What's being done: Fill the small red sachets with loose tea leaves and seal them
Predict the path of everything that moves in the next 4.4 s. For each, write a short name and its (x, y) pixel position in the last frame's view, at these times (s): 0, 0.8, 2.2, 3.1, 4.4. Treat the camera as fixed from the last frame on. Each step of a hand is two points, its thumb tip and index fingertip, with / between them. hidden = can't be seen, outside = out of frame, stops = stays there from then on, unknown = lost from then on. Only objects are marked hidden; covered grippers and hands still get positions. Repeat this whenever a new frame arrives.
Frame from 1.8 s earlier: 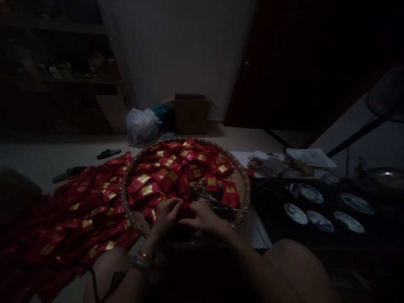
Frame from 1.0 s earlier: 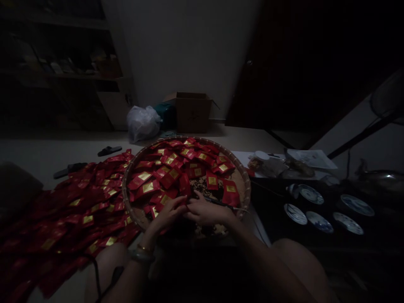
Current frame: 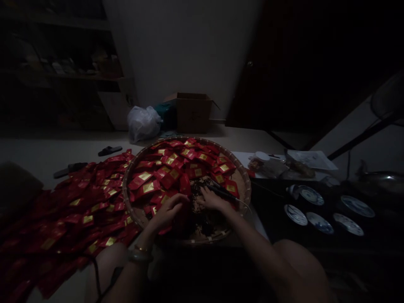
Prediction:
left hand: (182, 204)/(189, 201) (178, 203)/(184, 206) (180, 204)/(184, 208) (174, 200)/(177, 203) (180, 204)/(185, 205)
right hand: (196, 202)/(199, 189) (187, 231)/(180, 219) (186, 222)/(189, 215) (205, 227)/(197, 208) (186, 207)/(182, 204)

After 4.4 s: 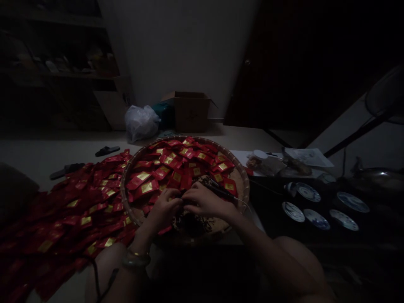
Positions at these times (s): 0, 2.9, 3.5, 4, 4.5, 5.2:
right hand: (185, 206)/(181, 204) (183, 203)/(183, 205) (182, 196)/(185, 191) (184, 191)/(185, 192) (183, 194)/(185, 194) (186, 193)/(184, 194)

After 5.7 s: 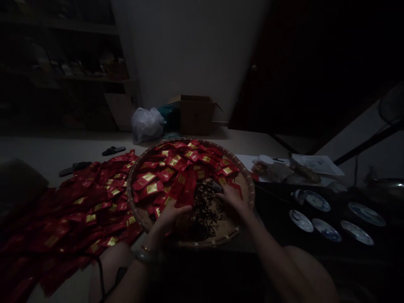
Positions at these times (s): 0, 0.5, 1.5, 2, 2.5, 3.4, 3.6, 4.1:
red sachet with gold label: (184, 209) (185, 212) (186, 212) (186, 213) (185, 211) (190, 211) (191, 207) (192, 206)
black handheld heat sealer: (222, 192) (199, 199) (202, 195) (202, 196) (211, 216) stops
left hand: (193, 207)/(192, 204) (196, 215)/(194, 204) (184, 193)/(193, 203) (188, 197)/(191, 200) (188, 198)/(187, 198) (191, 201)/(193, 199) (191, 203)/(189, 192) (187, 202)/(188, 203)
right hand: (217, 195)/(217, 188) (193, 205)/(189, 200) (197, 200)/(193, 194) (195, 201)/(191, 196) (207, 214)/(204, 204) (195, 204)/(192, 201) (197, 203)/(195, 202) (198, 199)/(196, 201)

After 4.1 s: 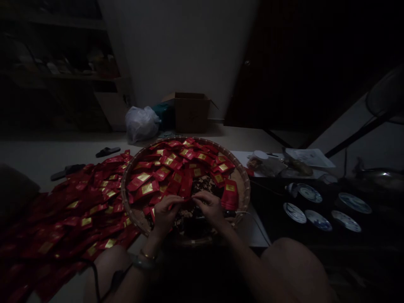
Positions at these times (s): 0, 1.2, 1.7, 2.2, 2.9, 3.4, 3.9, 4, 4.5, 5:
red sachet with gold label: (187, 205) (164, 175) stops
red sachet with gold label: (230, 194) (230, 194) (229, 196) (227, 199) (177, 205) (168, 204) (167, 214) (167, 210) (169, 210) (173, 213)
left hand: (182, 201)/(184, 202) (180, 207)/(182, 206) (168, 204)/(172, 202) (180, 199)/(181, 186) (180, 199)/(182, 200) (180, 195)/(180, 193) (180, 200)/(185, 200) (186, 204)/(186, 206) (189, 204)/(185, 209) (183, 198)/(184, 209)

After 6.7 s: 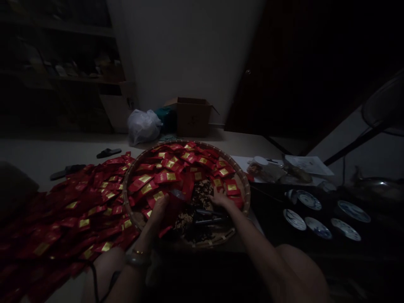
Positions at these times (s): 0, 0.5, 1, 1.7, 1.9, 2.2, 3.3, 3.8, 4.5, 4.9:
red sachet with gold label: (173, 206) (173, 205) (178, 204) (182, 202) (180, 204) (177, 206) (173, 210) (173, 209) (164, 212) (169, 213)
left hand: (169, 192)/(177, 197) (171, 195)/(176, 196) (174, 201)/(178, 196) (182, 206)/(185, 202) (181, 204)/(184, 204) (176, 202)/(180, 204) (170, 199)/(173, 201) (169, 200)/(172, 202) (159, 197)/(164, 199) (166, 199)/(170, 204)
right hand: (208, 196)/(213, 188) (185, 199)/(192, 191) unknown

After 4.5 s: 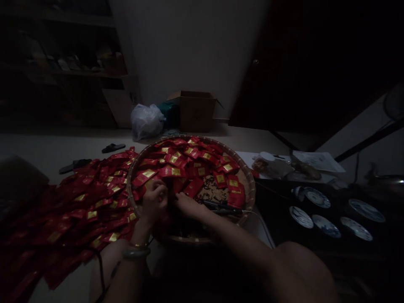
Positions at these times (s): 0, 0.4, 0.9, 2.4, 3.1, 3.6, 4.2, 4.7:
red sachet with gold label: (168, 206) (173, 207) (176, 205) (182, 202) (176, 204) (181, 200) (182, 200) (184, 202)
left hand: (163, 192)/(168, 194) (170, 194)/(174, 199) (171, 194)/(175, 198) (190, 210)/(190, 205) (181, 198)/(182, 193) (180, 196)/(181, 200) (182, 197)/(182, 199) (188, 208)/(189, 191)
right hand: (176, 210)/(171, 206) (196, 196)/(193, 192) (182, 198)/(177, 195) (187, 203)/(186, 204) (201, 211)/(192, 202) (195, 187)/(193, 181) (188, 198)/(185, 197) (189, 204)/(186, 200)

